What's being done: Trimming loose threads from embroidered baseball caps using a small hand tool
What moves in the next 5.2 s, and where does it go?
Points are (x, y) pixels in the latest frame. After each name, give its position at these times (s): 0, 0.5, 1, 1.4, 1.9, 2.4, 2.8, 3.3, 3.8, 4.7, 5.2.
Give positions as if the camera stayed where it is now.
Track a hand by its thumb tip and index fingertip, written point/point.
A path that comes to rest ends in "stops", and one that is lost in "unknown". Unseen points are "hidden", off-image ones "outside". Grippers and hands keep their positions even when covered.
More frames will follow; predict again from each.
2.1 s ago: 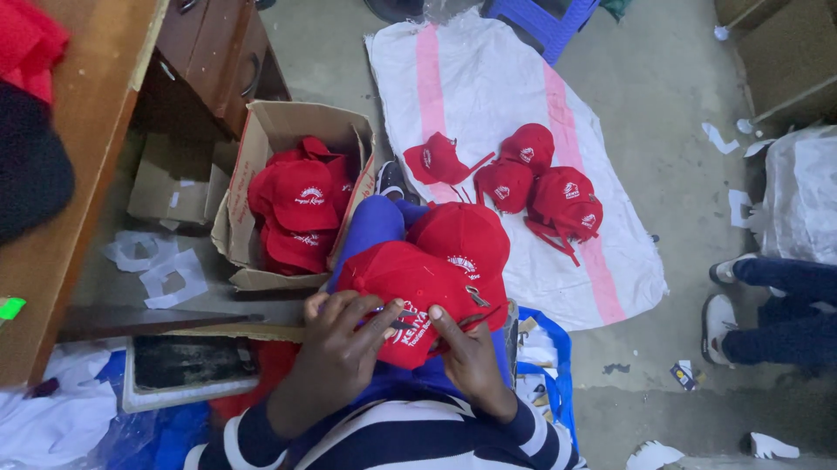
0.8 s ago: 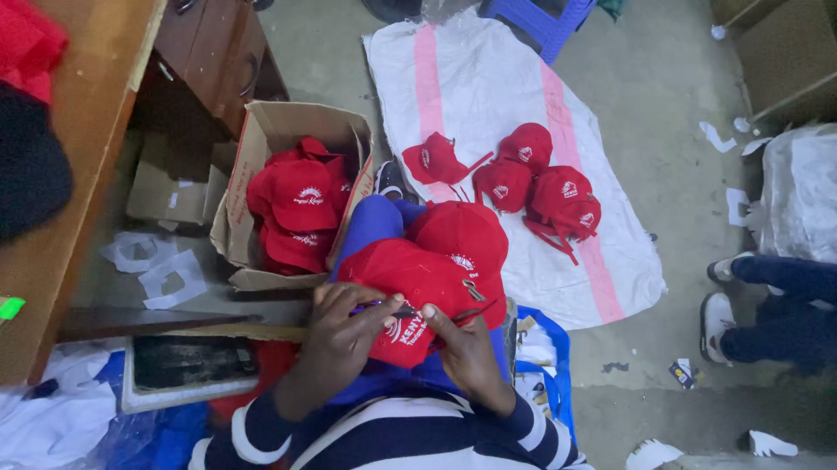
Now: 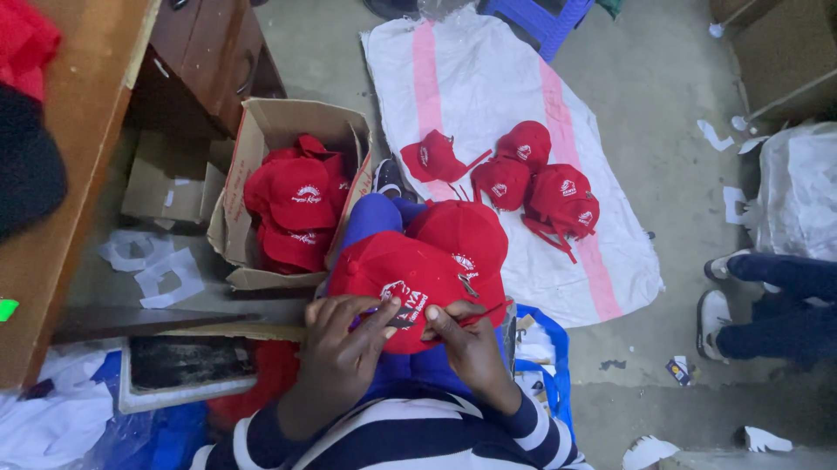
red embroidered baseball cap: (395, 283) (394, 281) (397, 281) (396, 284) (397, 281) (393, 282) (393, 281) (392, 285) (392, 287) (360, 270) (333, 276)
purple thread snips: (382, 313) (384, 313) (388, 308) (388, 309) (397, 338) (390, 344) (393, 339) (392, 335) (389, 332) (365, 323) (349, 330)
left hand: (392, 328)/(397, 302) (392, 327)/(402, 299) (387, 315)/(401, 301) (387, 317)/(404, 304) (399, 346)/(396, 316) (401, 352)/(394, 321) (399, 351)/(394, 319) (396, 345)/(394, 320) (392, 344)/(393, 321) (392, 313)/(397, 322) (375, 330)/(378, 317)
right hand: (433, 310)/(427, 323) (432, 309)/(426, 324) (432, 312)/(426, 326) (431, 311)/(425, 325) (443, 300)/(436, 311) (439, 300)/(434, 313) (441, 301)/(434, 311) (440, 301)/(439, 310) (440, 303)/(440, 321) (401, 329)/(382, 304) (386, 288)/(372, 257)

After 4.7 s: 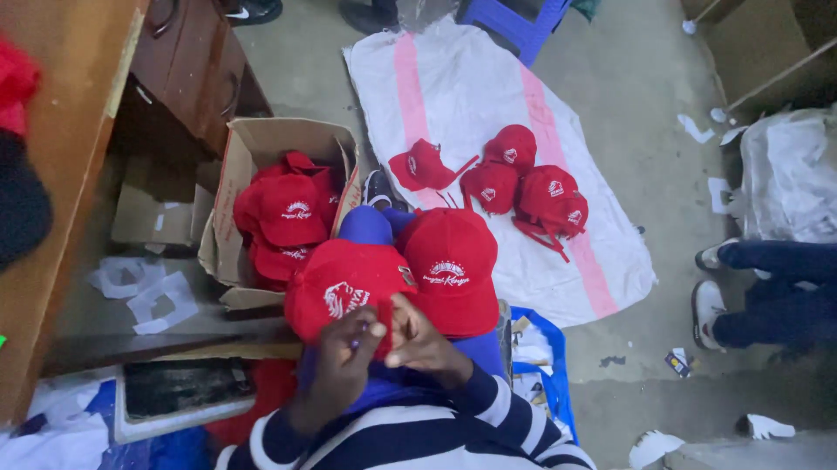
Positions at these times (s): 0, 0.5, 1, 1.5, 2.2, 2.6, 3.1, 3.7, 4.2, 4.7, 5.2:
red embroidered baseball cap: (348, 287) (322, 294) (334, 275) (333, 277) (339, 282) (338, 282) (341, 284) (343, 287) (338, 287) (341, 278) (335, 289)
purple thread snips: (356, 339) (340, 348) (323, 356) (323, 354) (336, 354) (337, 349) (340, 353) (349, 353) (357, 354) (364, 341) (364, 348)
left hand: (382, 327)/(387, 335) (365, 346)/(369, 332) (356, 335)/(355, 348) (356, 332)/(355, 342) (364, 336)/(357, 357) (369, 337)/(368, 328) (374, 340)/(374, 341) (377, 339)/(368, 350) (372, 346)/(371, 343) (370, 344)/(372, 334) (382, 347)/(385, 329)
right hand: (392, 343)/(373, 319) (375, 302)/(360, 273) (384, 302)/(370, 259) (388, 307)/(371, 259) (391, 317)/(374, 281) (384, 317)/(369, 282) (389, 322)/(373, 299) (389, 319)/(382, 310) (385, 315)/(378, 299) (381, 319)/(376, 301) (379, 333)/(376, 325)

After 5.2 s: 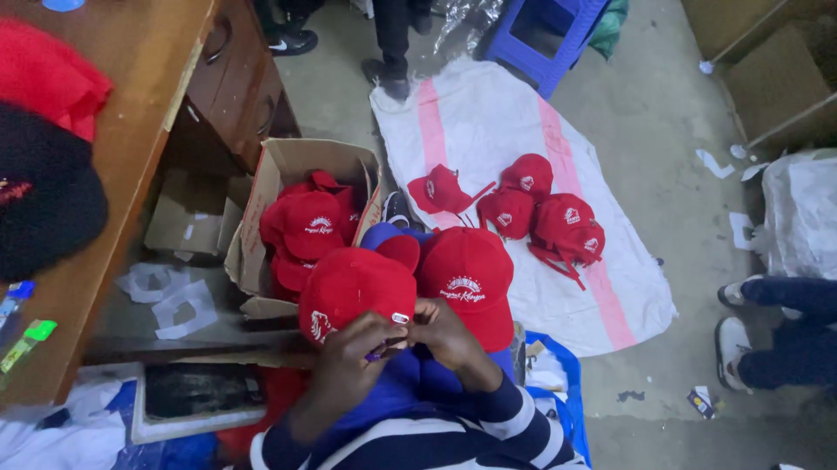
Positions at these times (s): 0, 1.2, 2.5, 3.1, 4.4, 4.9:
red embroidered baseball cap: (358, 292) (348, 292) (366, 295) (370, 283) (377, 280) (379, 279)
purple thread snips: (382, 350) (361, 311) (352, 351) (342, 347) (353, 335) (353, 338)
left hand: (399, 350)/(404, 333) (390, 305)/(384, 307) (382, 340)/(380, 333) (371, 333)/(368, 343) (363, 336)/(352, 345) (377, 326)/(379, 318)
right hand: (395, 339)/(393, 331) (385, 338)/(386, 328) (395, 324)/(379, 304) (406, 296)/(395, 296) (394, 318)/(388, 324) (402, 306)/(393, 309)

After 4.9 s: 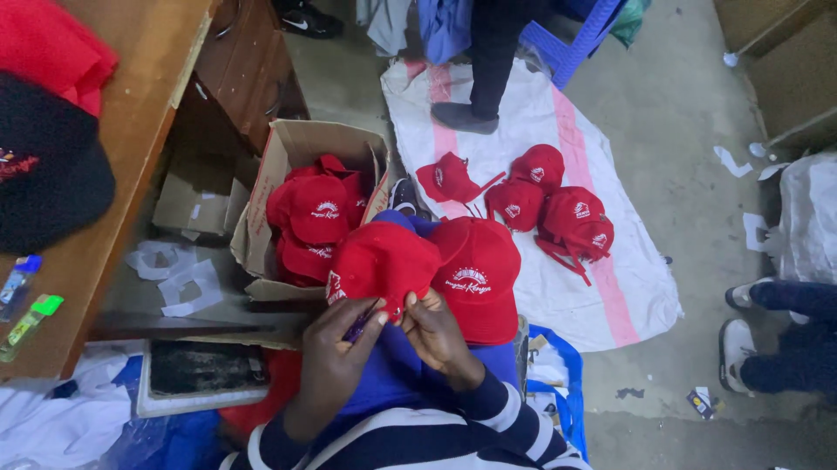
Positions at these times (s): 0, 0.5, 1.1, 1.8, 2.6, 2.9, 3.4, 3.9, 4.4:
red embroidered baseball cap: (386, 266) (381, 271) (381, 267) (384, 269) (383, 265) (374, 263) (373, 258) (375, 266) (370, 279)
purple thread snips: (358, 325) (367, 323) (377, 317) (390, 323) (378, 329) (379, 327) (382, 328) (391, 340) (389, 332)
left hand: (383, 314)/(385, 307) (374, 323)/(377, 319) (380, 324)/(378, 313) (390, 332)/(393, 311) (400, 314)/(386, 287) (392, 316)/(385, 283) (396, 315)/(386, 281) (387, 325)/(392, 296) (396, 322)/(376, 292)
right hand: (409, 294)/(399, 297) (403, 296)/(396, 299) (404, 295)/(398, 295) (409, 293)/(396, 283) (407, 301)/(400, 285) (403, 310)/(397, 290) (395, 301)/(397, 300) (404, 306)/(402, 312) (412, 303)/(403, 296)

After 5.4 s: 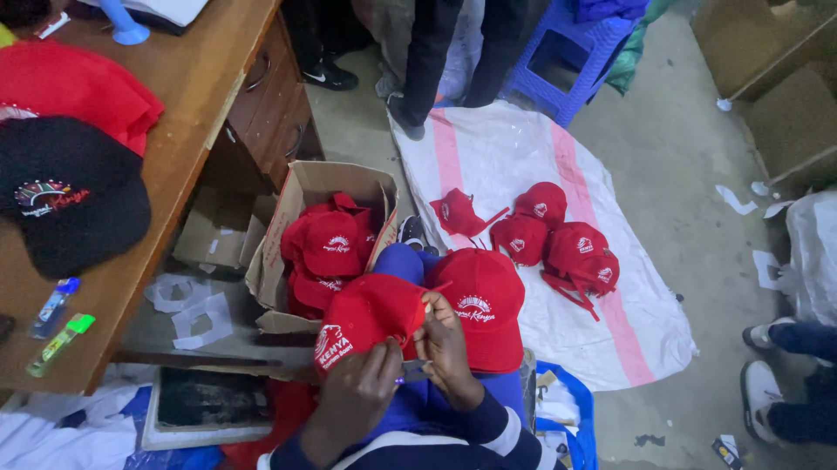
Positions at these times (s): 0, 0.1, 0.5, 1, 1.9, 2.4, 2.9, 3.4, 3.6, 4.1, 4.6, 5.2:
red embroidered baseball cap: (370, 316) (368, 308) (373, 312) (368, 302) (371, 301) (380, 361) (382, 292) (381, 304) (375, 298) (326, 242) stops
purple thread snips: (407, 373) (396, 358) (406, 366) (401, 358) (388, 361) (307, 285) (293, 290) (323, 319) (320, 323) (299, 287) hidden hidden
left hand: (392, 368)/(394, 339) (393, 367)/(389, 324) (403, 373)/(405, 334) (395, 361)/(395, 322) (386, 363)/(401, 328) (324, 272)/(334, 263) (317, 278)/(303, 267) (329, 300)/(332, 300) (325, 297)/(326, 300) (314, 282)/(318, 280) (463, 261)/(475, 248) (447, 282)/(458, 265)
right hand: (423, 304)/(424, 300) (419, 301)/(419, 299) (400, 303)/(400, 285) (397, 290)/(396, 270) (390, 305)/(380, 303) (399, 336)/(387, 339) (465, 291)/(461, 270) (411, 316)/(409, 295) (409, 302)/(422, 272) (471, 344)/(472, 322) (488, 364)/(473, 341) (496, 375)/(495, 352)

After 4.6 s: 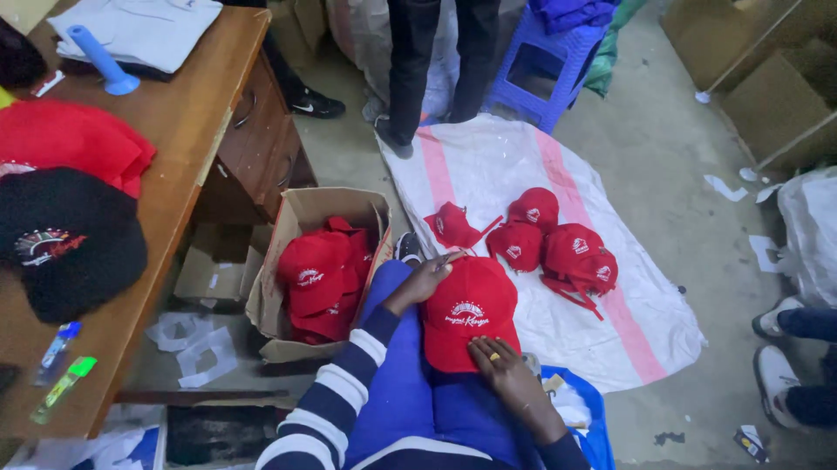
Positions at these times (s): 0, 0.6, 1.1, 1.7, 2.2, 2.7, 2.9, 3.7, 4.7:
red embroidered baseball cap: (469, 312) (478, 317) (471, 305) (437, 324) (436, 332) stops
left hand: (451, 266)/(462, 252) (435, 287)/(445, 270) (451, 282)/(442, 256) (397, 294)/(394, 289) (398, 311)/(386, 296) (392, 317)/(372, 291) (410, 352)/(395, 306) (398, 350)/(394, 318) (404, 350)/(397, 317)
right hand: (485, 366)/(468, 344) (489, 373)/(486, 351) (467, 355)/(468, 341) (472, 332)/(482, 295) (501, 347)/(457, 329) (488, 336)/(450, 320) (493, 327)/(454, 309) (479, 348)/(442, 326) (479, 358)/(441, 338)

